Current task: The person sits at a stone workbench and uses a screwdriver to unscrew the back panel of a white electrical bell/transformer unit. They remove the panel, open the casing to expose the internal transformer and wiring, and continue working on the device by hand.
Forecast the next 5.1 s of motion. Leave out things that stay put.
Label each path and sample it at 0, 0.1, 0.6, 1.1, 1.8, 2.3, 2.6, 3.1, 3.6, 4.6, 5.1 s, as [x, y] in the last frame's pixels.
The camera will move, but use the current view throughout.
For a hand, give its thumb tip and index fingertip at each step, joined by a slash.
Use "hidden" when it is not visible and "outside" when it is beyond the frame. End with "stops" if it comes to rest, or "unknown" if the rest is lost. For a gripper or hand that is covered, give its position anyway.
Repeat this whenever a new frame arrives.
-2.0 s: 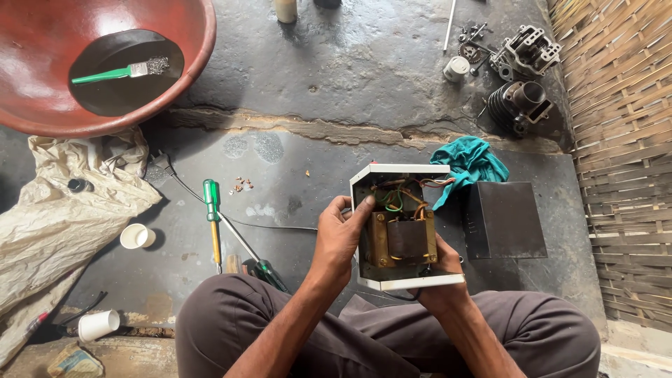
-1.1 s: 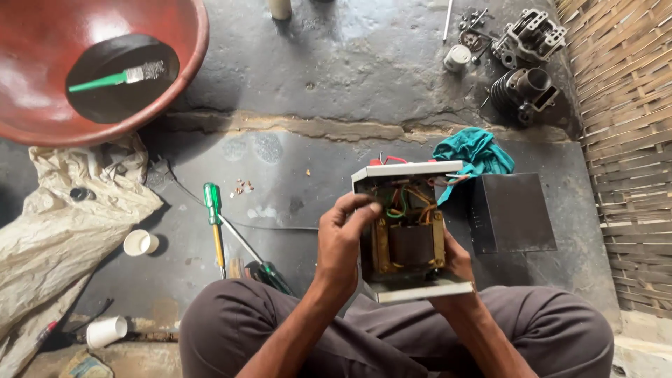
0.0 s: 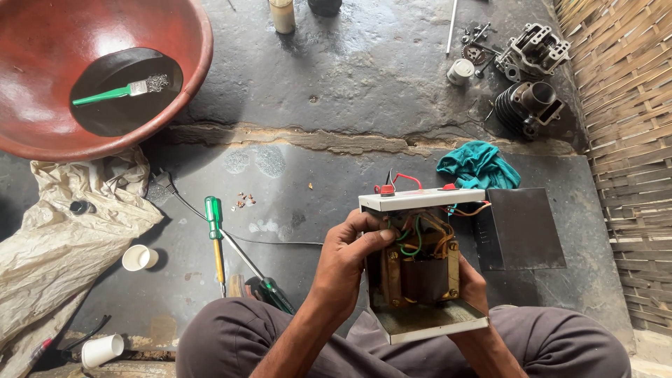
white transformer unit with red knob: [422, 265] [422, 265] [423, 266] [427, 268] [422, 263] [415, 262] [408, 257] [410, 258] [414, 266] [394, 281] [396, 273]
left hand: [385, 236]/[388, 237] [386, 237]/[388, 238] [377, 219]/[395, 217] [390, 231]/[397, 231] [385, 227]/[383, 212] [376, 220]/[372, 212] [362, 215]/[366, 206] [378, 238]/[401, 227] [350, 203]/[351, 188] [343, 208]/[398, 216] [364, 218]/[387, 217]
right hand: [460, 254]/[433, 251] [459, 254]/[434, 251] [440, 268]/[436, 248] [444, 265]/[435, 248] [449, 254]/[421, 240] [449, 254]/[425, 245] [437, 255]/[418, 240] [430, 264]/[418, 247] [430, 271]/[419, 259] [429, 267]/[407, 272] [419, 260]/[422, 235]

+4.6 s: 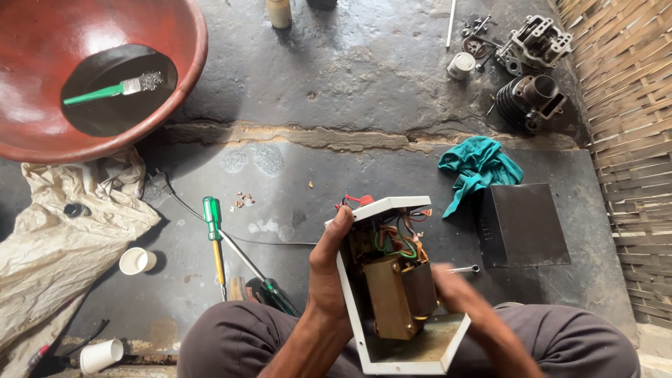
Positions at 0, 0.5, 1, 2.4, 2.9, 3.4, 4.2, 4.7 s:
white transformer unit with red knob: [395, 283] [397, 275] [408, 277] [406, 277] [401, 277] [399, 279] [399, 275] [397, 273]
left hand: [341, 209]/[398, 216] [363, 219]/[387, 217] [372, 224]/[402, 226] [375, 225]/[404, 233] [371, 224]/[394, 228] [373, 225]/[391, 226] [374, 226]/[388, 220] [372, 225]/[383, 216]
right hand: [431, 265]/[409, 270] [421, 261]/[424, 235] [441, 252]/[443, 240] [458, 240]/[448, 231] [437, 253]/[440, 230] [436, 245]/[443, 233] [436, 240]/[440, 242] [432, 241]/[433, 235]

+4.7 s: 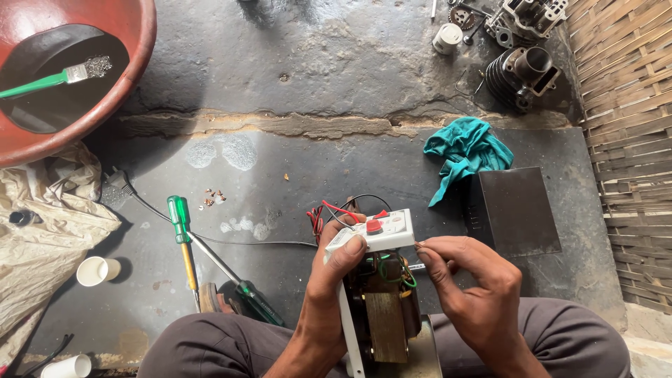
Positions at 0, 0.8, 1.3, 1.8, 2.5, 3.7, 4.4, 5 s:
left hand: [352, 241]/[366, 223] [351, 250]/[367, 218] [338, 236]/[366, 220] [348, 239]/[377, 227] [363, 257]/[387, 230] [360, 280]/[390, 230] [352, 265]/[379, 222] [350, 259]/[376, 221]
right hand: [422, 251]/[423, 244] [429, 251]/[423, 234] [429, 252]/[429, 237] [427, 266]/[427, 252] [414, 283]/[430, 273] [422, 309]/[437, 298] [414, 303]/[430, 282] [423, 294]/[429, 275]

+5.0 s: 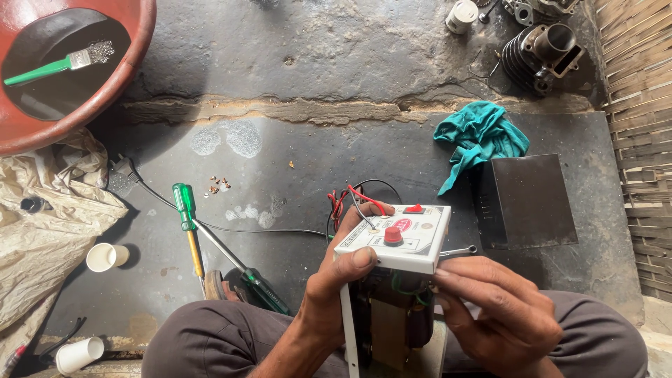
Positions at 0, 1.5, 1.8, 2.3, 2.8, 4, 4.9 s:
white transformer unit with red knob: [393, 288] [394, 288] [395, 288] [392, 288] [397, 292] [406, 294] [412, 293]
left hand: [361, 252]/[390, 211] [363, 252]/[389, 211] [365, 254]/[391, 212] [365, 248]/[391, 212] [371, 253]/[399, 219] [381, 255]/[405, 223] [391, 260]/[400, 226]
right hand: [439, 289]/[447, 269] [424, 297]/[430, 275] [425, 293]/[433, 275] [438, 287]/[441, 270] [443, 280]/[446, 264] [425, 280]/[439, 263] [434, 267]/[442, 251]

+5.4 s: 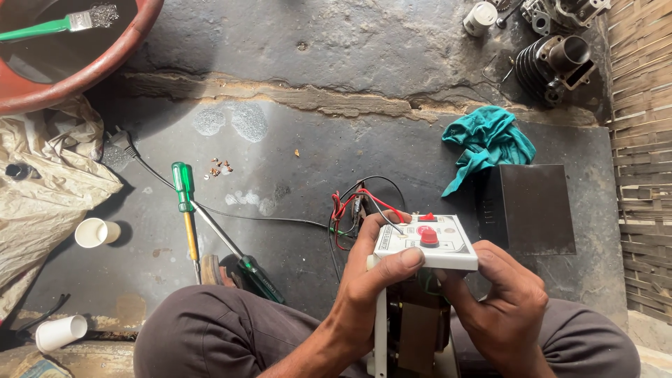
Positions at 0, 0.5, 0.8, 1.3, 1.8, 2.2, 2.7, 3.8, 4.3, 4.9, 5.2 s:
left hand: [407, 256]/[410, 226] [407, 255]/[406, 220] [411, 254]/[403, 218] [406, 252]/[403, 217] [408, 251]/[405, 217] [407, 251]/[405, 218] [408, 249]/[404, 217] [410, 248]/[404, 216] [404, 238]/[413, 223] [396, 235]/[420, 227] [397, 237]/[418, 227]

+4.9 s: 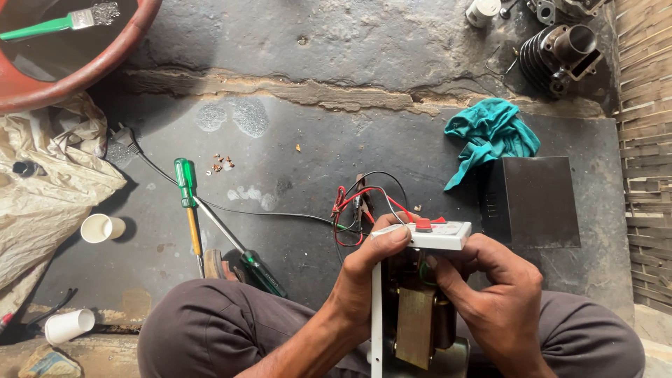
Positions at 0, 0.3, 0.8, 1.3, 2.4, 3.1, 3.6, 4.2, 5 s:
white transformer unit with red knob: [418, 296] [417, 296] [417, 296] [417, 294] [411, 294] [409, 291] [411, 286] stops
left hand: [397, 233]/[422, 225] [398, 234]/[420, 224] [400, 235]/[417, 221] [402, 237]/[417, 220] [389, 232]/[416, 218] [385, 233]/[418, 219] [383, 231]/[418, 219] [378, 233]/[420, 220] [371, 230]/[426, 228]
right hand: [430, 261]/[435, 243] [430, 263]/[436, 243] [429, 263]/[436, 245] [434, 259]/[438, 243] [423, 269]/[413, 254] [421, 265]/[414, 259] [422, 262]/[420, 251] [421, 273]/[426, 258] [413, 278]/[447, 294]

